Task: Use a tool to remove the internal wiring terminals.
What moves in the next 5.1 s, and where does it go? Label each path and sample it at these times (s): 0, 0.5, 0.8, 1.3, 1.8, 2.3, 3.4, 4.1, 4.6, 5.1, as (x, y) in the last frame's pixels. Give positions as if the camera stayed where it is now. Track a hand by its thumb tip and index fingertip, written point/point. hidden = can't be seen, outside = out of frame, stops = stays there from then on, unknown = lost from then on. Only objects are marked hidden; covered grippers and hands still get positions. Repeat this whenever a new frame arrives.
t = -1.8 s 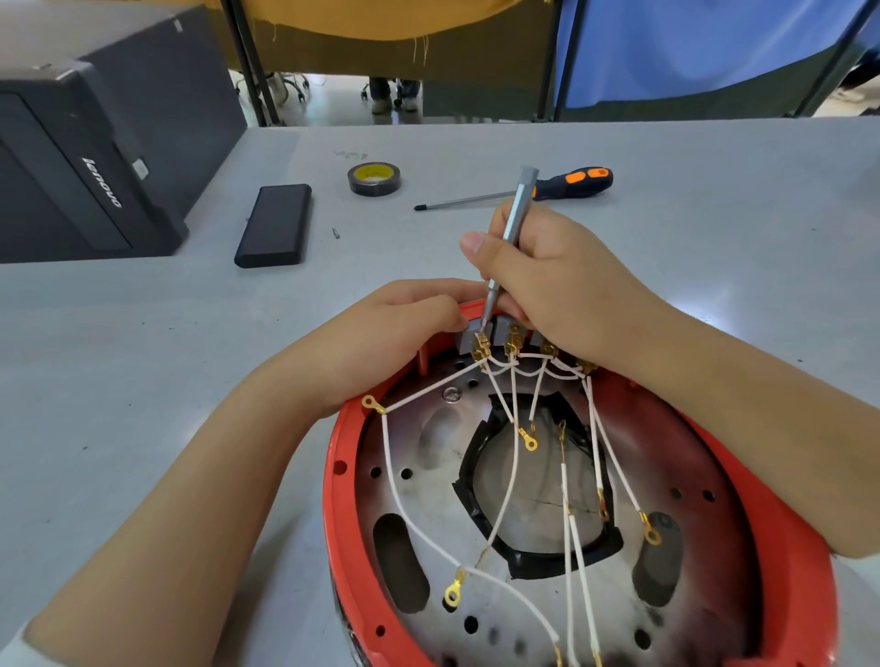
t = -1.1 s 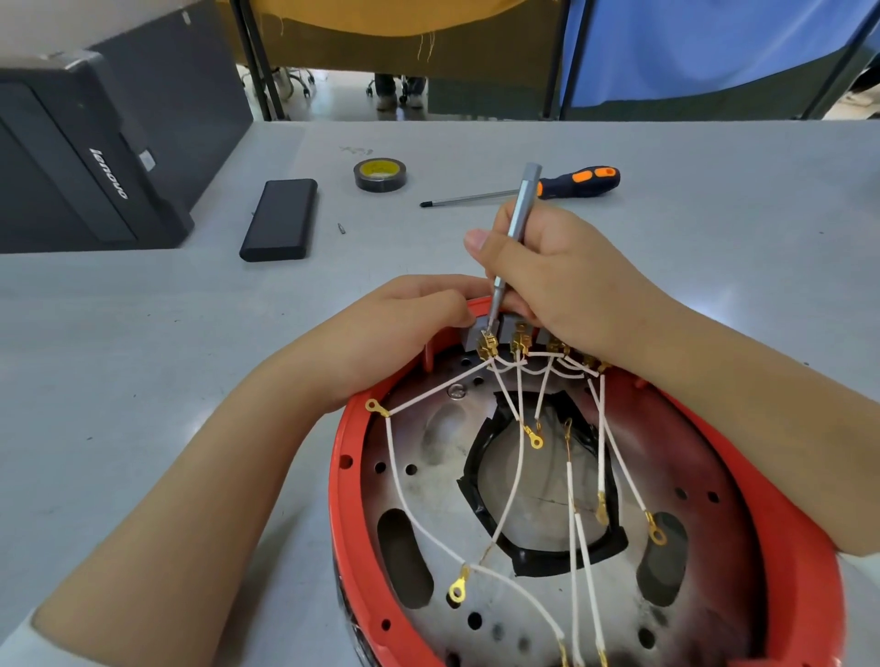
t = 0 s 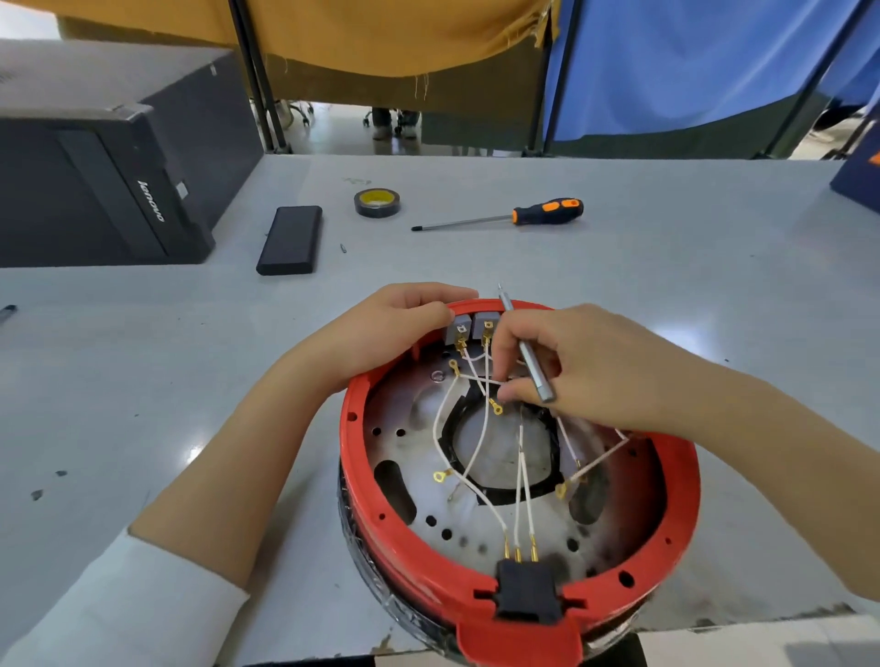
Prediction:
silver precision screwdriver: (527, 349) (554, 376) (566, 312) (523, 248) (524, 254) (517, 263) (522, 292) (516, 283) stops
round red appliance base: (516, 468) (507, 478) (480, 472) (469, 425) (471, 410) (471, 413) stops
long white multi-terminal wire harness: (503, 385) (522, 404) (527, 389) (493, 338) stops
left hand: (450, 318)/(483, 304) (439, 316)/(472, 302) (398, 316)/(432, 292) (441, 275)/(459, 257) (471, 301)/(471, 289) (453, 269)/(451, 276) (437, 282)/(446, 254) (434, 277)/(454, 265) stops
right hand: (492, 391)/(499, 370) (526, 413)/(540, 401) (515, 313)/(525, 333) (513, 214)/(508, 244) (506, 215)/(530, 253) (493, 270)/(507, 266) (494, 291)/(494, 297) (482, 276)/(487, 283) (490, 283)/(495, 290) (489, 283)/(493, 289)

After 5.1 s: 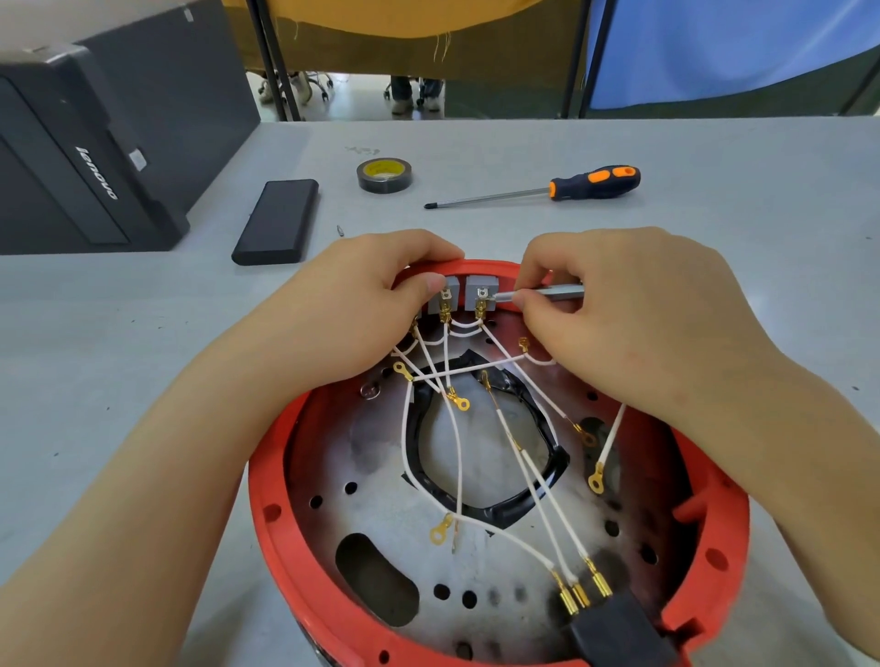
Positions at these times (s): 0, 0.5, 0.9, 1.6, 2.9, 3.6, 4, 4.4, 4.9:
silver precision screwdriver: (561, 292) (593, 257) (555, 244) (551, 252) (536, 227) stops
left hand: (441, 269)/(471, 250) (442, 267)/(471, 246) (442, 267)/(472, 248) (440, 265)/(470, 246) (437, 263)/(470, 244) (440, 267)/(488, 246) stops
right hand: (524, 283)/(529, 290) (524, 267)/(551, 261) (529, 232)/(522, 246) (517, 245)/(524, 266) (502, 210)/(504, 236) (502, 211)/(503, 234) (502, 217)/(511, 244) (506, 209)/(507, 239) (497, 221)/(507, 243)

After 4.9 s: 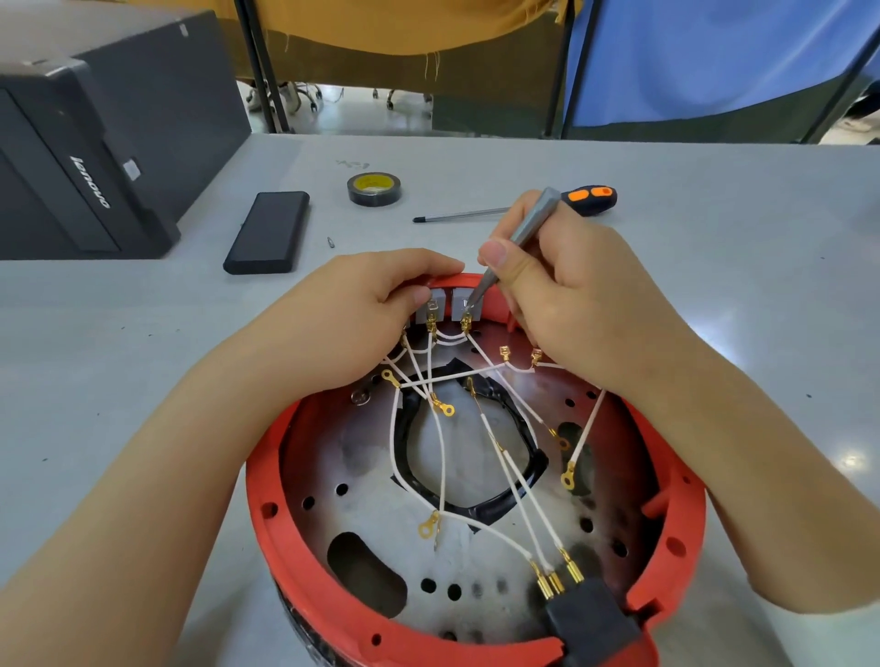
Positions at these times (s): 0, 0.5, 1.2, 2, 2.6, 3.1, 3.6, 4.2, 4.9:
silver precision screwdriver: (514, 245) (496, 261) (506, 264) (505, 260) (501, 256) (502, 259) (495, 255) (492, 269) (475, 273)
round red appliance base: (476, 473) (479, 473) (489, 494) stops
left hand: (428, 278)/(471, 259) (426, 280)/(471, 263) (426, 285)/(465, 269) (430, 287)/(466, 275) (430, 288)/(467, 276) (427, 288)/(464, 278) (429, 287)/(465, 275) (427, 285)/(462, 281) (431, 281)/(468, 288)
right hand: (481, 239)/(490, 260) (459, 259)/(477, 273) (475, 253)/(482, 280) (474, 258)/(478, 283) (471, 246)/(470, 282) (472, 250)/(472, 282) (463, 239)/(473, 298) (456, 268)/(471, 296) (433, 278)/(455, 296)

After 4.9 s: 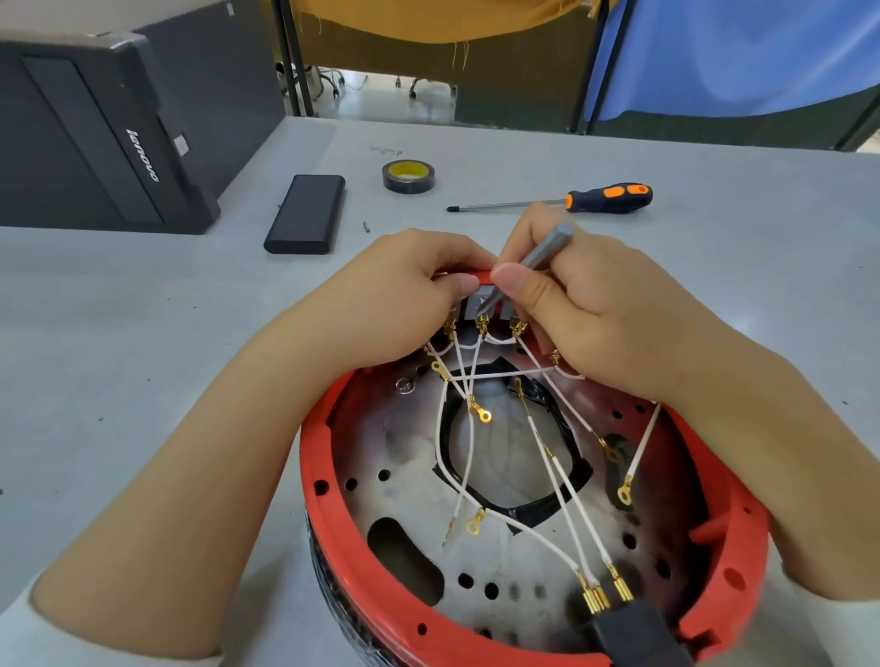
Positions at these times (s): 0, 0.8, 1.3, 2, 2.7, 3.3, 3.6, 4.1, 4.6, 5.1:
silver precision screwdriver: (531, 261) (506, 271) (599, 197) (536, 301) (596, 246) (658, 185) (596, 210) (569, 234) (572, 211) (594, 231)
short white jumper wire with three terminals: (477, 355) (477, 355) (477, 355) (500, 385) (483, 316) (554, 220) (518, 221) (519, 246) (510, 223) (510, 226)
left hand: (479, 268)/(517, 277) (470, 273)/(502, 295) (476, 269)/(512, 260) (473, 272)/(512, 267) (498, 234)/(521, 257) (506, 225)/(523, 228) (498, 269)/(511, 267) (495, 268)/(508, 267) (485, 257)/(505, 258) (461, 278)/(456, 291)
right hand: (489, 264)/(508, 283) (472, 273)/(492, 283) (570, 176)/(557, 207) (505, 359)/(518, 313) (518, 295)/(570, 250) (586, 203)/(639, 172) (535, 233)/(569, 213) (535, 251)/(553, 240) (527, 225)/(550, 216) (531, 210)/(535, 254)

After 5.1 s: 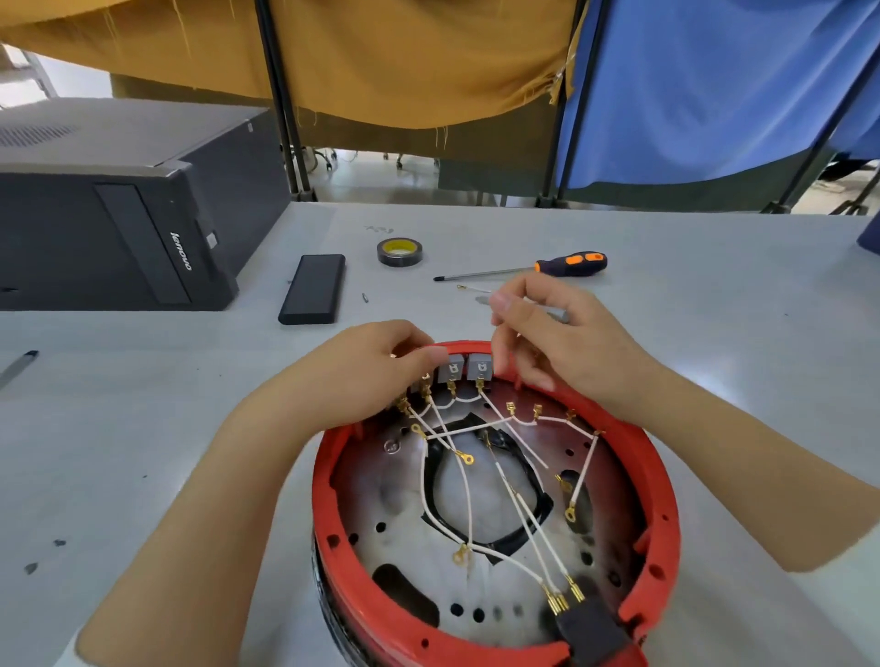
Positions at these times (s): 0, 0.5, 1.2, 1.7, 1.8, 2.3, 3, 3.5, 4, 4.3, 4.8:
silver precision screwdriver: (539, 308) (548, 336) (546, 336) (539, 337) (543, 335) (536, 327) (533, 325) (521, 322) (529, 332) (588, 303) (533, 347)
round red appliance base: (494, 503) (547, 515) stops
white wire with two brass terminals: (466, 481) (466, 481) (466, 481) (466, 481) (466, 481) (466, 481) (466, 481) (466, 481) (466, 481) (466, 481) (501, 486)
left hand: (444, 343)/(442, 353) (481, 335)/(500, 348) (475, 335)/(501, 343) (484, 336)/(499, 357) (483, 335)/(498, 357) (483, 334)/(489, 362) (480, 331)/(489, 362) (480, 330)/(489, 360) (479, 330)/(488, 360) (476, 330)/(491, 353) (472, 332)/(487, 346)
right hand: (492, 295)/(499, 325) (519, 271)/(500, 352) (504, 323)/(529, 336) (496, 331)/(518, 342) (499, 326)/(523, 340) (498, 316)/(517, 340) (502, 311)/(522, 330) (489, 304)/(512, 333) (492, 317)/(515, 338) (529, 292)/(566, 296) (498, 405)/(515, 391)

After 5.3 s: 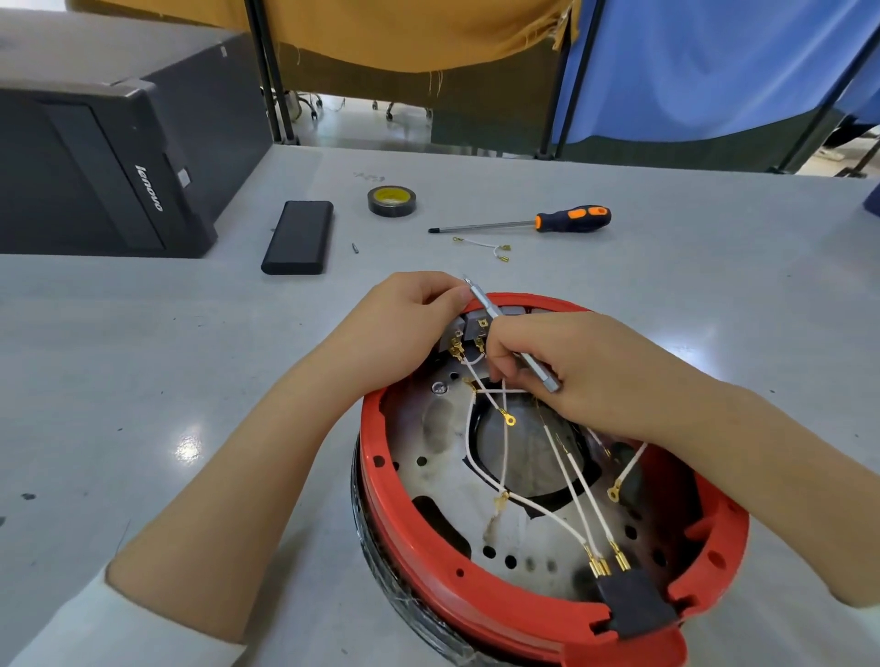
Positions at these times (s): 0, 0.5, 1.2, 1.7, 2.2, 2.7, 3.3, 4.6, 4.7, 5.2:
silver precision screwdriver: (513, 338) (637, 223) (564, 239) (547, 222) (569, 259) (530, 266) (539, 287) (507, 280) (507, 278) (506, 289)
round red appliance base: (551, 472) (546, 470) (551, 460) (553, 462) (537, 478) (528, 475) (537, 478) (525, 478) stops
white wire with two brass terminals: (506, 447) (547, 316) (503, 251) (475, 260) stops
left hand: (472, 281)/(485, 307) (471, 283)/(487, 299) (468, 284)/(486, 293) (466, 285)/(487, 293) (474, 311)/(470, 299) (471, 299)/(454, 324) (476, 293)/(457, 325) stops
right hand: (514, 371)/(511, 370) (615, 259)/(606, 268) (533, 271)/(549, 250) (510, 242)/(526, 235) (520, 256)/(526, 279) (521, 190)/(480, 287) (491, 258)/(529, 291) (463, 274)/(488, 297) (462, 271)/(489, 296) (464, 282)/(490, 301)

